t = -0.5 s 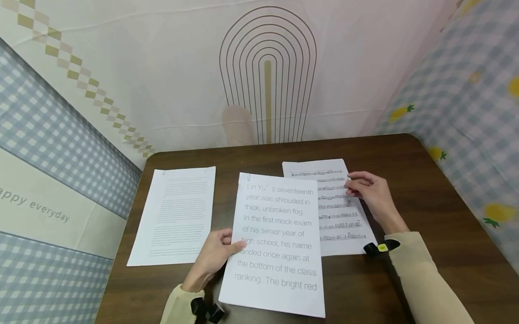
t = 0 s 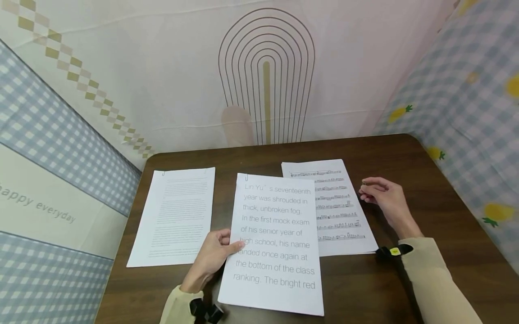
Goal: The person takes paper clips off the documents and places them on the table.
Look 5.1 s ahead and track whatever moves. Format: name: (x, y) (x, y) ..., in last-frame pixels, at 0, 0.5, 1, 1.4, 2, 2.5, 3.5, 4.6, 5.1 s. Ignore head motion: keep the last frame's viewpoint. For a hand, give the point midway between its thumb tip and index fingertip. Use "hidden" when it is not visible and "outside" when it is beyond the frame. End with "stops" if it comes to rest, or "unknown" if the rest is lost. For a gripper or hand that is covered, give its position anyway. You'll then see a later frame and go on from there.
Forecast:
green paper clip: (362, 185) (373, 189) (372, 191) stops
right hand: (363, 183) (375, 187) (373, 189) (371, 191) (371, 192) (372, 192) (373, 194) (373, 190) (356, 180)

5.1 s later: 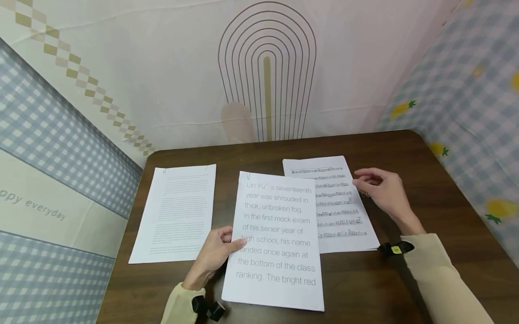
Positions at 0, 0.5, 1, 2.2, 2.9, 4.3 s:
large-print document: (275, 237) (277, 239) (280, 243) (282, 245) stops
green paper clip: (248, 176) (248, 176) (248, 176) (258, 180) (259, 179) (264, 175)
left hand: (248, 238) (249, 240) (252, 242) (255, 244) stops
right hand: (356, 178) (324, 178) (292, 177) (261, 181) (260, 181) (267, 176)

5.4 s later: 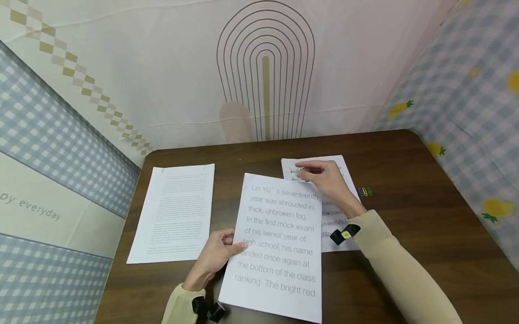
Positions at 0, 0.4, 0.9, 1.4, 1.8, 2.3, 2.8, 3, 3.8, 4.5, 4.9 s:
large-print document: (277, 243) (273, 239) (271, 235) (265, 226) (260, 221) (252, 215) (247, 206) stops
green paper clip: (298, 169) (321, 173) (348, 177) (365, 181) (373, 185) (374, 189) stops
left hand: (248, 241) (246, 239) (244, 237) (238, 231) (234, 228) (225, 221) (222, 213) stops
right hand: (298, 170) (321, 173) (348, 176) (365, 178) (373, 182) (376, 187) stops

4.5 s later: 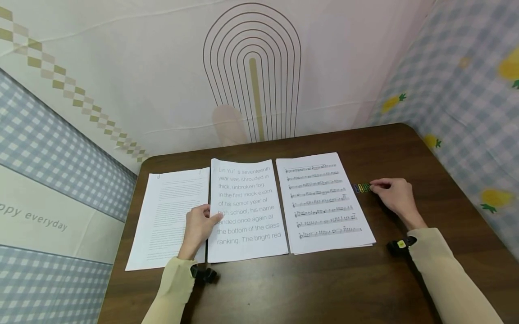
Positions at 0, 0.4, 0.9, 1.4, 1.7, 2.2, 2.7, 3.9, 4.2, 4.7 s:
small-print document: (170, 218) (170, 218) (170, 218) (170, 218) (170, 218) (170, 218) (170, 218) (160, 216) (153, 213) (141, 204)
left hand: (221, 213) (221, 212) (220, 212) (215, 211) (195, 209) (152, 214) (148, 216) (133, 217) (123, 216) (112, 212)
right hand: (373, 185) (374, 184) (353, 187) (337, 191) (316, 195) (268, 203) (236, 218) (244, 217) (249, 214) (260, 207)

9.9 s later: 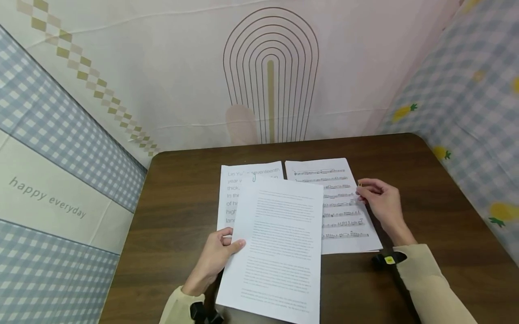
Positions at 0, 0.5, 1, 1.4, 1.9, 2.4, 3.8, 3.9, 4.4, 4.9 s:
yellow paper clip: (358, 184) (376, 183) (382, 188) (381, 192) stops
right hand: (360, 184) (376, 182) (383, 186) (384, 189) (383, 190) (384, 189) (327, 179) (321, 179) (289, 180) (270, 182)

